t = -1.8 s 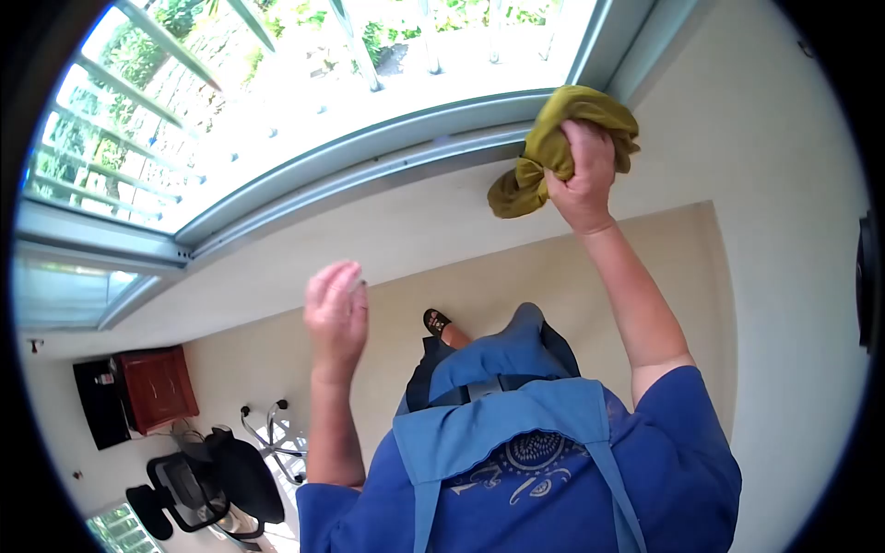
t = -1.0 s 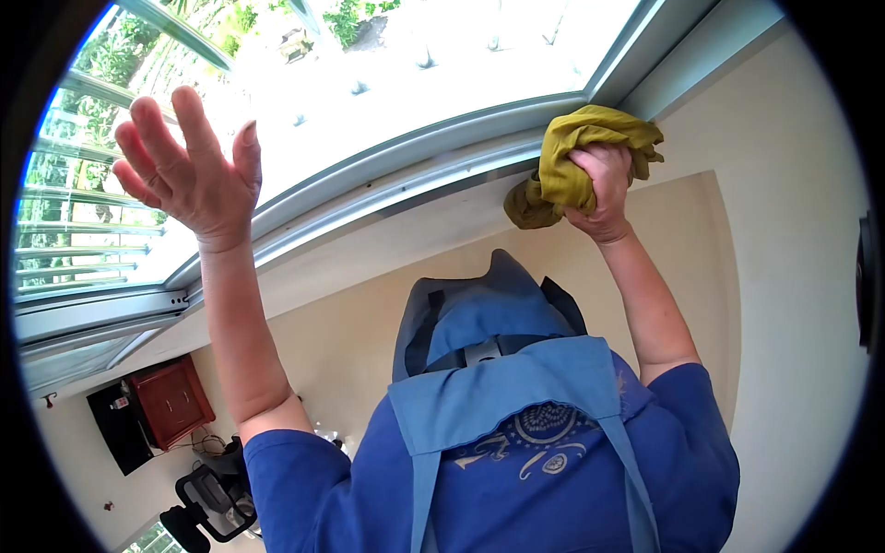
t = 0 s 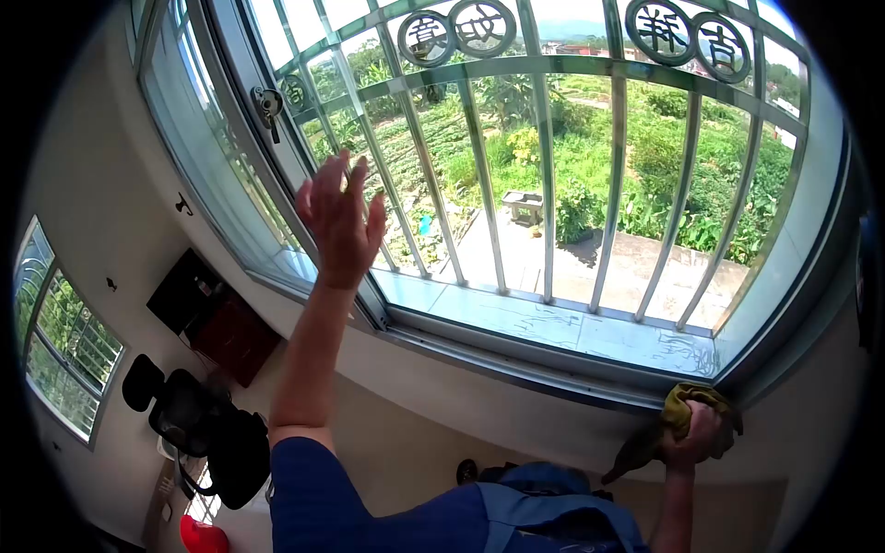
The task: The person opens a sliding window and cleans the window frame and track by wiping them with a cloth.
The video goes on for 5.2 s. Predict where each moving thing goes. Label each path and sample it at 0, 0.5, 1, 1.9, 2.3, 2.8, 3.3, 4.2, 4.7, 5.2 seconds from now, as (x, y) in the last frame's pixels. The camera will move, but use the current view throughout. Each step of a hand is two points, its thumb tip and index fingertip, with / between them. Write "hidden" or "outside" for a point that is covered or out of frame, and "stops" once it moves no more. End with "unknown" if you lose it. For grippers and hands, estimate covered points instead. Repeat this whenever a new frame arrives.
sliding glass window pane with aluminium frame: (553, 159) (553, 159) (534, 236) (528, 243) (482, 242) (481, 280) (463, 271) (476, 286) stops
left hand: (380, 195)/(364, 158) (280, 141)/(270, 126) (340, 98)/(323, 54) (447, 233)/(451, 192) (594, 330)/(609, 312) (528, 288)/(522, 292) (447, 267)/(437, 272) (456, 298)/(458, 288) (604, 370)/(610, 368) (610, 371)/(615, 369)

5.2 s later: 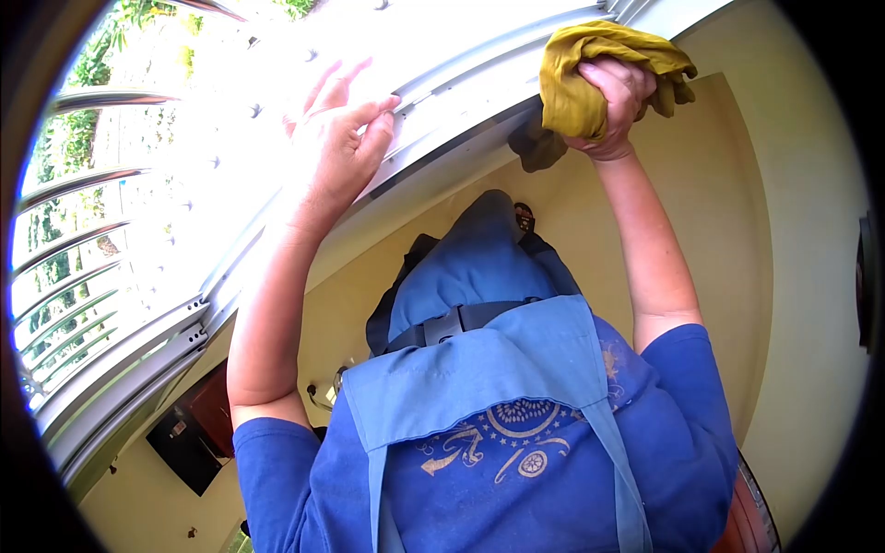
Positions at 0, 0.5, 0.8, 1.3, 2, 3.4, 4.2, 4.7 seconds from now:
left hand: (383, 116)/(392, 101) (272, 80)/(263, 64) (292, 115)/(291, 102) (329, 164)/(344, 161) (243, 129)/(242, 126) (224, 276)/(226, 284) (226, 292)/(227, 279) (184, 258)/(180, 252)
right hand: (552, 120)/(579, 60) (553, 126)/(578, 60) (566, 92)/(589, 69) (550, 83)/(588, 56) (550, 98)/(586, 59) (543, 109)/(579, 61) (547, 104)/(583, 61) (545, 101)/(582, 61)

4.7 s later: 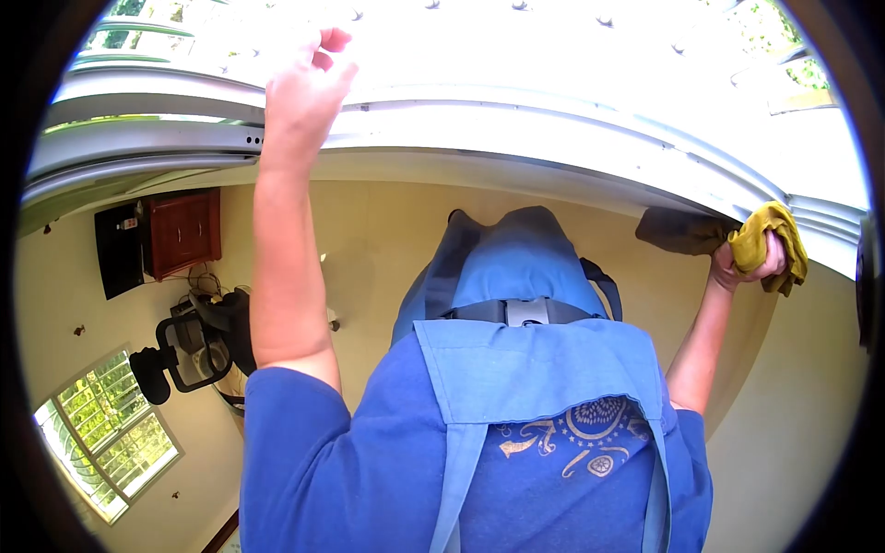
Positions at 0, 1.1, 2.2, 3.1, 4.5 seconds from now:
mustard-yellow cloth: (758, 239) (760, 237) (761, 239) (764, 250) (683, 244)
left hand: (355, 50)/(346, 42) (356, 113)/(349, 120) (322, 109)/(325, 98) (376, 60)/(366, 83) (544, 137)/(553, 93)
right hand: (737, 230)/(769, 230) (748, 227)/(769, 231) (744, 223)/(769, 228) (743, 227)/(770, 225) (596, 329)/(666, 292)

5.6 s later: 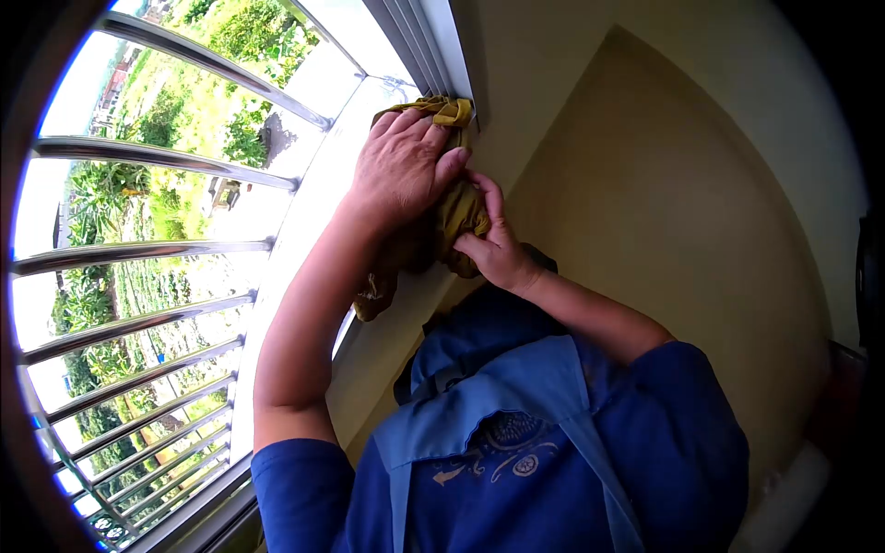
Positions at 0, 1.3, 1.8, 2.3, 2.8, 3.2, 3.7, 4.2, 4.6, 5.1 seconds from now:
mustard-yellow cloth: (440, 200) (427, 197) (388, 235) (457, 186) (472, 176) (448, 209) (473, 146) (401, 278) (467, 143) (439, 186)
left hand: (463, 154)/(439, 132) (408, 153)/(390, 149) (391, 130)/(385, 125) (449, 162)/(448, 135) (488, 110)/(475, 89) (442, 187)/(416, 190) (482, 125)/(444, 125) (354, 215)/(356, 189) (454, 96)/(423, 70) (405, 172)/(393, 170)
right hand: (459, 238)/(468, 173) (455, 208)/(454, 172) (445, 242)/(438, 214) (477, 211)/(471, 179) (496, 191)/(490, 165) (476, 240)/(467, 205) (481, 208)/(479, 189) (459, 284)/(438, 252) (479, 165)/(483, 138) (463, 215)/(462, 188)

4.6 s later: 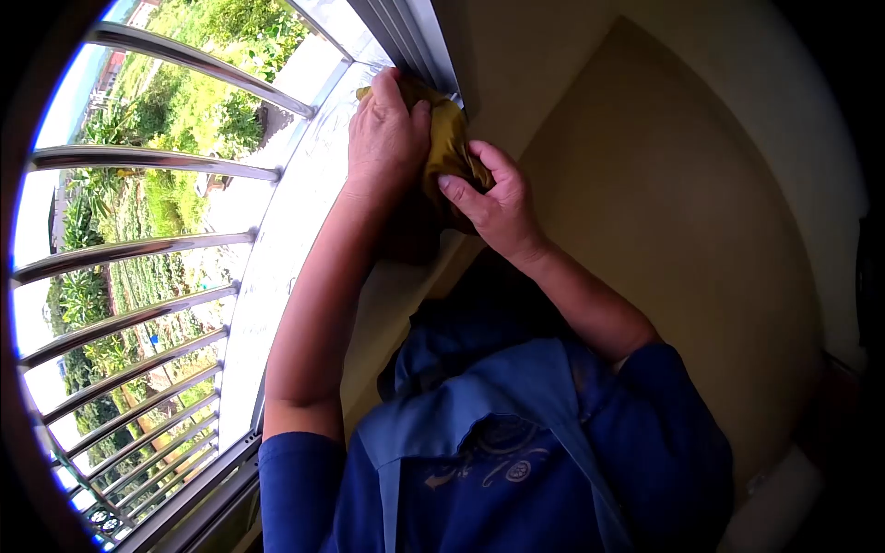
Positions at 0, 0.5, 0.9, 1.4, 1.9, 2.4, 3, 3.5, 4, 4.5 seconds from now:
mustard-yellow cloth: (440, 152) (408, 196) (310, 341) (315, 280) (402, 161) (349, 270) (401, 145) (428, 171) (417, 170) (359, 267)
left hand: (431, 101)/(401, 72) (374, 181)/(364, 177) (283, 343)/(270, 326) (269, 238)/(265, 204) (459, 135)/(459, 96) (344, 293)/(340, 269) (469, 125)/(447, 105) (422, 131)/(405, 92) (432, 111)/(412, 97) (316, 273)/(303, 259)
right hand: (450, 177)/(458, 147) (429, 227)/(432, 198) (349, 358)/(327, 341) (359, 328)/(345, 298) (456, 220)/(466, 192) (411, 297)/(394, 273) (456, 195)/(460, 174) (453, 204)/(455, 178) (450, 181)/(453, 159) (390, 275)/(383, 246)

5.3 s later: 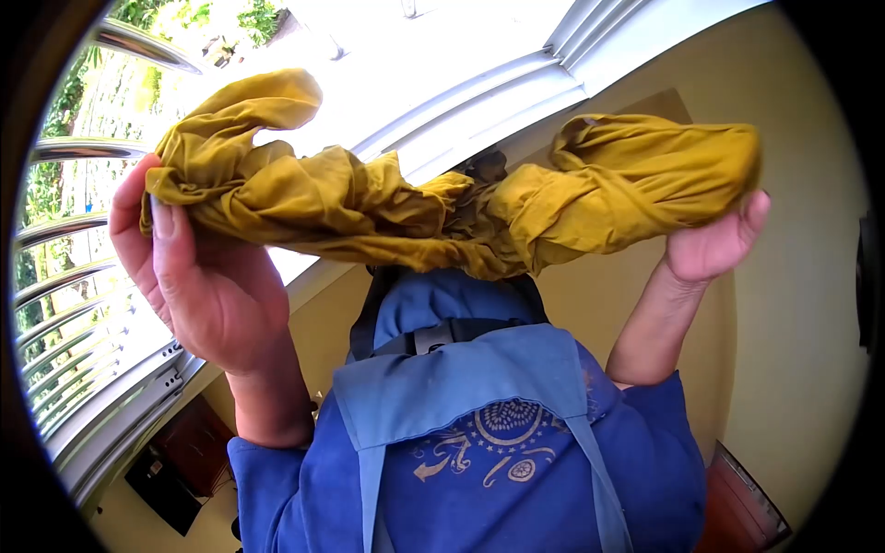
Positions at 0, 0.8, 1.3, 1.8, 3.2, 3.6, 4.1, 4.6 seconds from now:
mustard-yellow cloth: (442, 200) (595, 157) (524, 138) (386, 200) (295, 286) (507, 223) (511, 178) (380, 233)
left hand: (146, 234)/(138, 172) (454, 272)/(477, 254) (439, 255)/(451, 237) (373, 294)/(372, 281) (308, 358)/(293, 350) (354, 332)/(349, 312) (402, 309)/(404, 288) (368, 316)/(361, 302)
right hand: (743, 189)/(717, 132) (567, 122)/(589, 77) (549, 110)/(522, 73) (372, 228)/(336, 190) (293, 286)/(272, 259) (549, 144)/(557, 100) (535, 129)/(516, 100) (369, 264)/(328, 237)

